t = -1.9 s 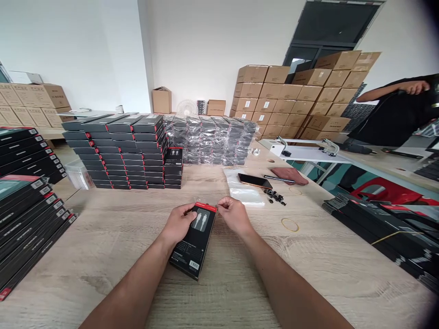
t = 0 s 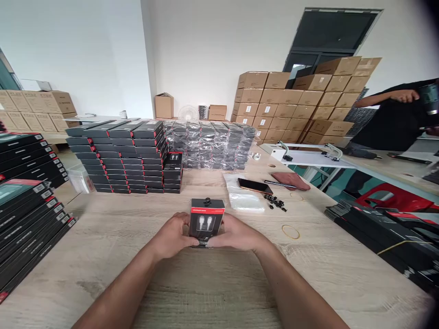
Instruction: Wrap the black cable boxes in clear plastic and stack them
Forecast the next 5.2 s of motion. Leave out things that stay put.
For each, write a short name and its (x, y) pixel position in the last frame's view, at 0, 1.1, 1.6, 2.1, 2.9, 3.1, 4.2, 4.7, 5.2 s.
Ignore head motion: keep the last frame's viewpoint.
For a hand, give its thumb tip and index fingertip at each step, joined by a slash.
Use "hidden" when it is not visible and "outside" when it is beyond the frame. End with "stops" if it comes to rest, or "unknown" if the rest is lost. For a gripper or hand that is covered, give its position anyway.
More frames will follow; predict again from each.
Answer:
black cable box with red stripe: (206, 222) (22, 186) outside outside (19, 182) stops
black cable box with red stripe: (174, 160) (174, 160) (174, 160) (174, 160) (174, 160) (174, 160) (178, 179) (194, 226) (198, 238)
clear plastic bag: (206, 219) (5, 204) outside outside (8, 183) stops
left hand: (200, 242)/(201, 226) outside outside outside (9, 207)/outside (182, 210)/(179, 212) (167, 191)/(183, 194) (194, 214)/(191, 194) (195, 218)/(194, 201)
right hand: (208, 239)/(201, 220) (198, 220)/(198, 223) (199, 220)/(201, 222) unknown

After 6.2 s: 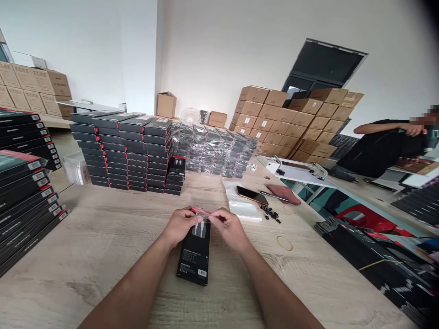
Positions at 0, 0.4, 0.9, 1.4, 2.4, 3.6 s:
black cable box with red stripe: (195, 247) (196, 246) (190, 271) (194, 260) (195, 249) (216, 230)
clear plastic bag: (202, 211) (210, 210) (214, 214) (204, 213) (206, 207) (216, 226)
left hand: (205, 217)/(204, 221) (204, 217)/(206, 221) (203, 238)/(201, 219) (203, 231)/(197, 210) (198, 219)/(200, 211) (208, 245)/(207, 237)
right hand: (212, 216)/(212, 220) (222, 219)/(216, 210) (221, 213)/(216, 213) (214, 219)/(205, 220) (218, 219)/(218, 222) (217, 257)/(207, 228)

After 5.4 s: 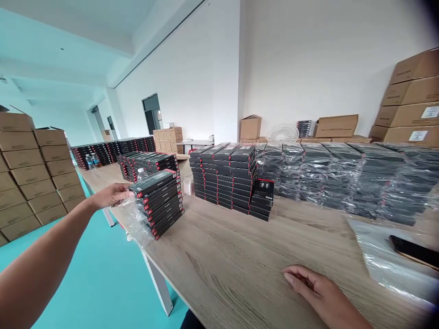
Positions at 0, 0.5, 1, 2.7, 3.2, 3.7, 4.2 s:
black cable box with red stripe: (154, 181) (159, 178) (173, 177) stops
black cable box with red stripe: (263, 190) (263, 190) (263, 190) (293, 288) (291, 286) (287, 284) (287, 287)
clear plastic bag: (147, 185) (153, 181) (172, 177) stops
clear plastic bag: hidden hidden hidden (375, 255) (370, 256) (336, 233) (295, 246)
left hand: (137, 194)/(138, 196) (156, 187)/(153, 166) (172, 182)/(166, 158) (297, 263)/(293, 239) (294, 263)/(302, 253) (292, 239)/(300, 262) (301, 254)/(300, 261)

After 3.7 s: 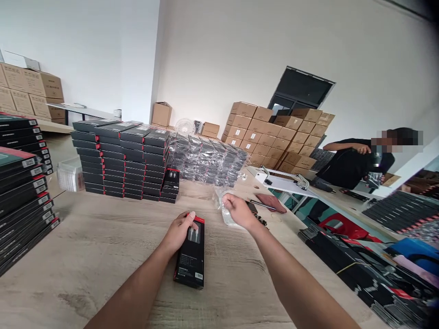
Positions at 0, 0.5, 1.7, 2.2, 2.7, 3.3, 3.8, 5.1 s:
black cable box with red stripe: (191, 252) (189, 254) (185, 254) (189, 276) (188, 264) (190, 258) (189, 256) (208, 228)
clear plastic bag: (224, 203) (202, 223) (206, 219) (207, 225) (205, 218) (207, 217) (205, 217) (213, 225)
left hand: (195, 213)/(198, 228) (199, 222)/(197, 226) (197, 228)/(197, 227) (204, 247)/(198, 231) (200, 237)/(198, 224) (197, 228)/(197, 220) (196, 227)/(195, 219) (202, 236)/(200, 231)
right hand: (224, 200)/(225, 206) (205, 227)/(206, 224) (215, 223)/(213, 223) (208, 225)/(208, 227) (210, 224)/(205, 225) (215, 227)/(213, 228) (213, 224)/(212, 227) (208, 249)/(202, 232)

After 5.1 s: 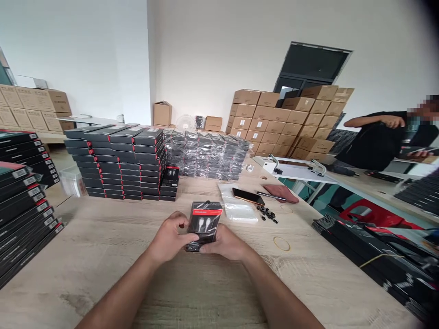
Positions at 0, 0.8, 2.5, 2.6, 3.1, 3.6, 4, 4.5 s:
black cable box with red stripe: (204, 226) (211, 226) outside outside outside outside (12, 161) (12, 161)
clear plastic bag: (205, 222) (206, 238) outside outside outside outside (11, 162) (11, 162)
left hand: (196, 234)/(194, 230) (206, 274)/(205, 247) outside outside outside outside (165, 212)/(165, 213) (179, 208)/(178, 210)
right hand: (202, 248)/(197, 230) (218, 210)/(215, 206) unknown

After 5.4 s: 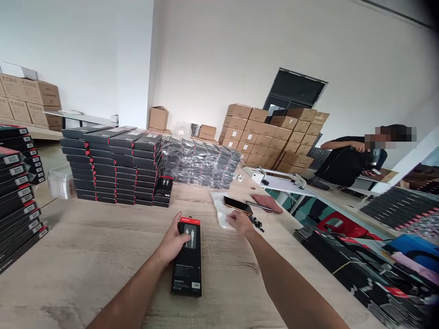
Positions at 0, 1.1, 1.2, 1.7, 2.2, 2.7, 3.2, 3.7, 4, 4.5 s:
black cable box with red stripe: (187, 256) (185, 264) (184, 263) (167, 256) (178, 267) (177, 271) (178, 267) (179, 279) (180, 274) (181, 270)
clear plastic bag: (224, 211) (192, 223) (193, 226) (198, 222) (194, 222) (194, 223) (196, 221) stops
left hand: (191, 235)/(186, 212) (195, 229)/(194, 232) (195, 230)/(193, 234) (182, 222)/(181, 229) (193, 231)/(192, 231) (194, 234)/(191, 237) (191, 233)/(192, 237) (191, 246)/(191, 228) (194, 245)/(190, 229) (193, 241)/(194, 225)
right hand: (228, 215)/(230, 219) (197, 233)/(199, 233) (199, 231)/(201, 237) (205, 226)/(204, 234) (194, 235)/(193, 238) (199, 229)/(199, 235) (207, 227)/(201, 223) (209, 221)/(208, 226) (205, 226)/(199, 226) (203, 228)/(198, 224)

